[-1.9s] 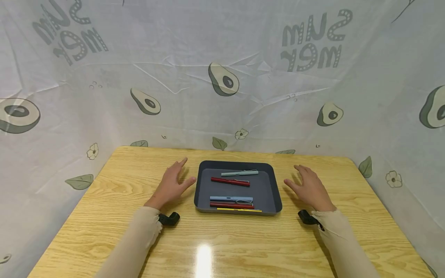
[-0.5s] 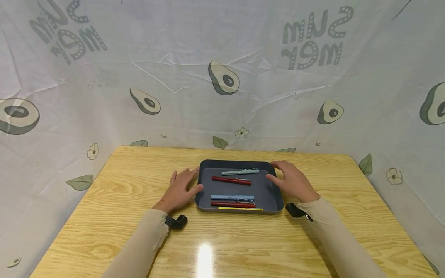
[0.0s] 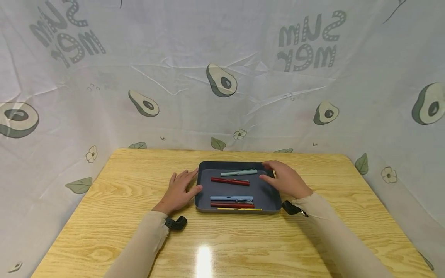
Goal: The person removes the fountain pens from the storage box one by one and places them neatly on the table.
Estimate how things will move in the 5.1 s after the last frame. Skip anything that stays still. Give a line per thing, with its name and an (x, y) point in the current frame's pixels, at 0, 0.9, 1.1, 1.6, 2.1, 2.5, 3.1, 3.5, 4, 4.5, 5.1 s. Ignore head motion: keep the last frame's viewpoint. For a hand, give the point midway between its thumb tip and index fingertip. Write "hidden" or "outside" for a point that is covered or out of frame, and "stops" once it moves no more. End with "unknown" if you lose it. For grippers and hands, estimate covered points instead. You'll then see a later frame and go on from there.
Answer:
dark red fountain pen: (230, 181) (230, 181) (230, 181) (230, 182) (230, 182) (230, 184) (232, 183) (233, 183) (236, 179) (239, 175) (245, 171)
right hand: (265, 171) (253, 180) (251, 180) (248, 181) (248, 182) (250, 183) (251, 184) (252, 183) (254, 180) (259, 177) (265, 174)

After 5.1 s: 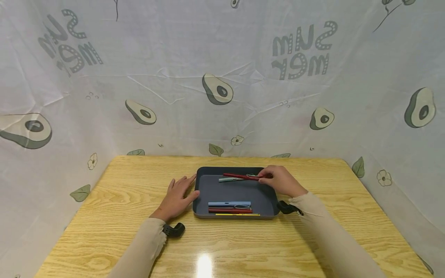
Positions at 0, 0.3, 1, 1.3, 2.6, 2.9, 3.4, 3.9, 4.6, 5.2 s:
dark red fountain pen: (243, 177) (246, 176) (250, 173) (252, 172) (268, 172) (270, 172) (272, 170) (274, 171) (276, 170) (279, 174)
right hand: (262, 180) (265, 179) (269, 178) (270, 179) (287, 184) (289, 182) (290, 181) (291, 182) stops

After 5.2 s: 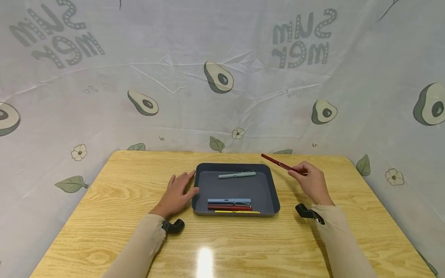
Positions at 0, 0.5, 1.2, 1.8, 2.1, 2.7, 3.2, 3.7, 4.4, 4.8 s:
dark red fountain pen: (279, 164) (288, 159) (296, 149) (286, 154) (287, 154) (283, 151) stops
right hand: (294, 172) (298, 170) (295, 171) (289, 177) (288, 179) (295, 167) (293, 169) (291, 169) (289, 168) (287, 170)

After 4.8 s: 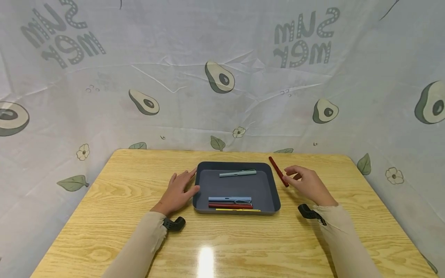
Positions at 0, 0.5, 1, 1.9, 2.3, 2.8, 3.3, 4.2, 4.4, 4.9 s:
right hand: (287, 175) (285, 176) (284, 180) (280, 176) (267, 174) (254, 182) (247, 191) (248, 201) (248, 202) (250, 197)

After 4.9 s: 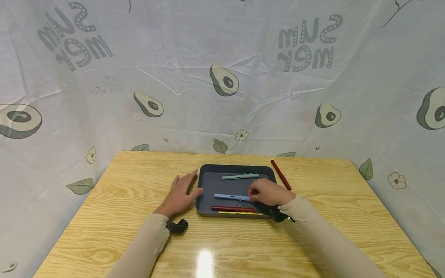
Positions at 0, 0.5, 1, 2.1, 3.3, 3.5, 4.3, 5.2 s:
light blue fountain pen: (235, 198) (237, 193) (239, 186) (249, 177) (259, 171) (262, 170) (271, 165) (273, 164)
right hand: (253, 199) (254, 194) (256, 188) (265, 179) (277, 177) (280, 176) (287, 173) (289, 171)

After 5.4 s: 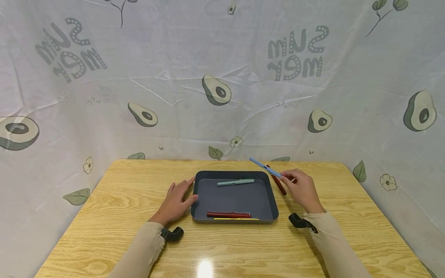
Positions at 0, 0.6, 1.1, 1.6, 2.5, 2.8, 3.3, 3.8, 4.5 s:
light blue fountain pen: (268, 169) (273, 165) (278, 165) (283, 169) (280, 176) stops
right hand: (284, 177) (289, 173) (294, 174) (297, 178) (294, 186) (297, 182) (295, 176) (291, 176) (290, 174)

